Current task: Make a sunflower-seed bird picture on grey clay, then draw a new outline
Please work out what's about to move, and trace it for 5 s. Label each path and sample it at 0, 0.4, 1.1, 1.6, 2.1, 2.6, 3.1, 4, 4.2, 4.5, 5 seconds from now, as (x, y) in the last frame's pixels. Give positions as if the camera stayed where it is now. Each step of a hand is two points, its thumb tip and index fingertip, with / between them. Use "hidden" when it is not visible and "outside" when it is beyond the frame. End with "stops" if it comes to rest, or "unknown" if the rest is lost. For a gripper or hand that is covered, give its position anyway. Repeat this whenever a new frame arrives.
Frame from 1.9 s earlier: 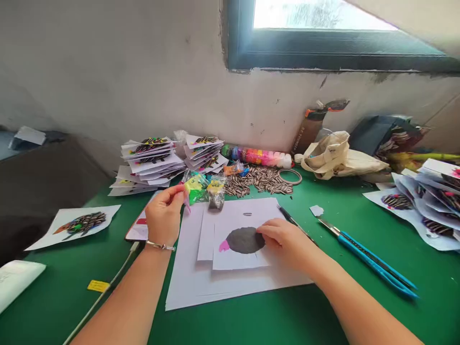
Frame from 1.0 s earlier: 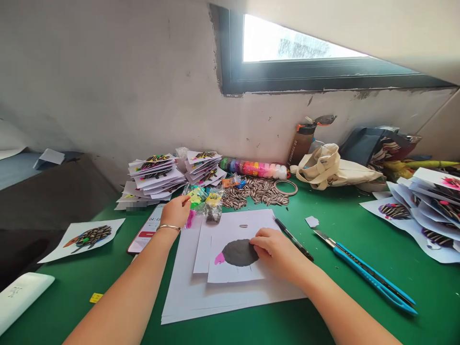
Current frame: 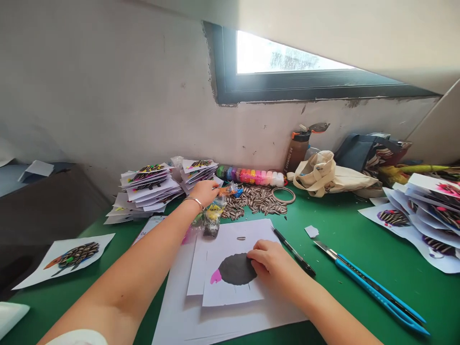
small bag of orange clay: (225, 191) (230, 186) (216, 266) (220, 262) (221, 269) (222, 271) (217, 270) (228, 255) (229, 258) (227, 261) (223, 253)
left hand: (218, 190)/(218, 188) (233, 183)/(230, 180) (227, 245)/(230, 247) (229, 248)/(231, 252) (233, 252)/(232, 263) (232, 252)/(234, 262) (229, 247)/(231, 257) (231, 258)/(237, 258) (233, 260)/(238, 259) (230, 259)/(236, 260) (233, 264)/(239, 266)
right hand: (255, 259)/(250, 269) (257, 260)/(254, 269) (251, 236)/(247, 228) (236, 249)/(232, 243) (236, 254)/(235, 253) (236, 255)/(239, 260) (233, 256)/(232, 256) (234, 250)/(230, 255) (233, 253)/(232, 261) (231, 259)/(234, 264) (234, 263)/(240, 268)

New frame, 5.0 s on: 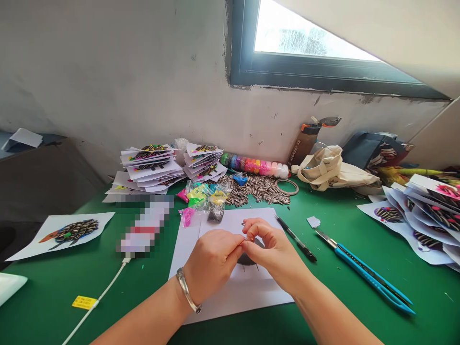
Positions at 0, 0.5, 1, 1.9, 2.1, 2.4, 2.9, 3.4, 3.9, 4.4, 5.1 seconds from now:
small bag of orange clay: (234, 234) (230, 228) (226, 223) (225, 224) (224, 224) (224, 222) (220, 227) (216, 222) (215, 216) (214, 218) (211, 219)
left hand: (243, 244)/(248, 247) (240, 240)/(244, 244) (226, 224)/(229, 232) (225, 225)/(228, 232) (225, 225)/(228, 234) (223, 224)/(226, 236) (221, 221)/(224, 227) (217, 213)/(215, 218) (211, 211)/(209, 206) (211, 211)/(212, 209) (243, 232)/(251, 246)
right hand: (244, 244)/(251, 248) (246, 236)/(256, 240) (265, 215)/(258, 222) (252, 227)/(257, 225) (252, 224)/(251, 223) (250, 227)/(251, 229) (249, 227)/(252, 232) (252, 223)/(252, 234) (250, 224)/(248, 224) (247, 228)/(246, 228) (242, 239)/(239, 235)

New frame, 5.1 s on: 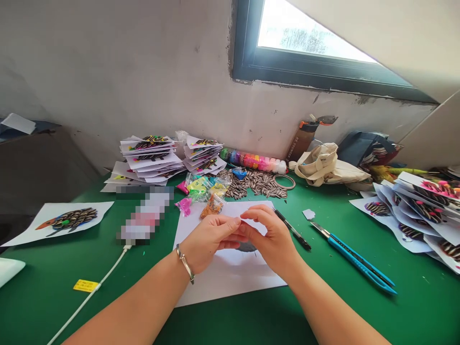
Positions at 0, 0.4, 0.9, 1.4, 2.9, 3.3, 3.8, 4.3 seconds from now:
left hand: (244, 218)/(251, 231) (250, 225)/(252, 235) (245, 221)/(248, 230) (240, 213)/(246, 225) (232, 205)/(232, 214) (235, 211)/(235, 220) (245, 236)/(248, 243) (244, 239)/(244, 245)
right hand: (242, 225)/(239, 222) (240, 226)/(236, 225) (243, 231)/(238, 221) (251, 220)/(246, 224) (244, 223)/(248, 239) (258, 241)/(252, 245) (259, 249)/(253, 251) (261, 255)/(253, 254)

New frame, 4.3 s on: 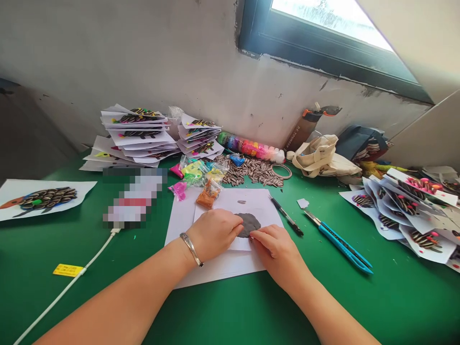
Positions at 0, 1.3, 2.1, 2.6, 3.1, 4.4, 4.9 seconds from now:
left hand: (241, 225)/(240, 231) (237, 218)/(237, 222) (231, 209)/(232, 216) (229, 208)/(231, 214) (229, 208)/(231, 214) (226, 206)/(227, 214) (223, 202)/(224, 207)
right hand: (257, 240)/(248, 239) (262, 253)/(248, 244) (261, 250)/(248, 242) (259, 251)/(247, 242) (259, 253)/(247, 243) (257, 238)/(252, 245) (257, 245)/(249, 251)

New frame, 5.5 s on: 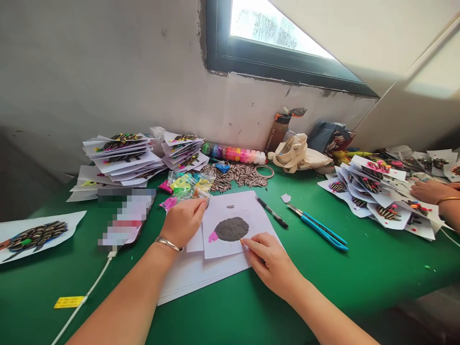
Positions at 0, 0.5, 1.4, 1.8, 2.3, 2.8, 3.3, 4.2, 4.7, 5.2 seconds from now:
small bag of orange clay: (201, 196) (199, 200) (211, 205) (216, 210) (219, 221) (218, 224) (219, 227) (223, 228) stops
small strip of orange clay: (241, 242) (250, 236) stops
left hand: (204, 203)/(206, 210) (198, 202)/(194, 191) (205, 204)/(209, 206) (217, 209)/(217, 205) (225, 211)/(223, 221) (227, 213)/(221, 225) (226, 216)/(220, 229) (224, 215)/(221, 228) (226, 215)/(218, 231) (231, 214)/(220, 234)
right hand: (251, 252)/(239, 247) (243, 207)/(234, 210) (230, 206)/(224, 201) (226, 208)/(223, 215) (223, 217)/(230, 221) (227, 217)/(219, 208) (228, 222)/(220, 213) (225, 218)/(218, 212) (224, 223)/(222, 220) (231, 221)/(226, 224)

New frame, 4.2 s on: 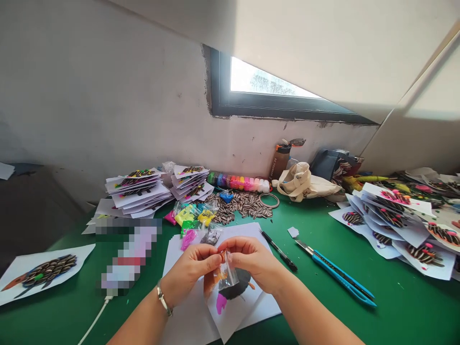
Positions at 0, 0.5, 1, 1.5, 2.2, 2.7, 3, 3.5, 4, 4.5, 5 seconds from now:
small bag of orange clay: (219, 275) (217, 279) (219, 278) (219, 274) (220, 274) (211, 261) (205, 248) (208, 251) (219, 263) (221, 263) (223, 261)
left hand: (224, 256)/(222, 271) (226, 257)/(218, 274) (231, 256)/(219, 279) (228, 254)/(218, 276) (228, 256)/(219, 276) (217, 245)/(213, 265) (207, 235)/(205, 254) (211, 237)/(210, 256) (221, 247)/(223, 260) (221, 250)/(224, 263) (221, 249)/(223, 238)
right hand: (225, 261)/(218, 253) (223, 266)/(222, 262) (233, 262)/(227, 265) (230, 260)/(224, 263) (235, 260)/(228, 266) (237, 241)/(233, 240) (237, 236)/(236, 235) (235, 240)/(235, 238) (232, 249)/(231, 247) (230, 254)/(228, 249) (226, 252)/(230, 258)

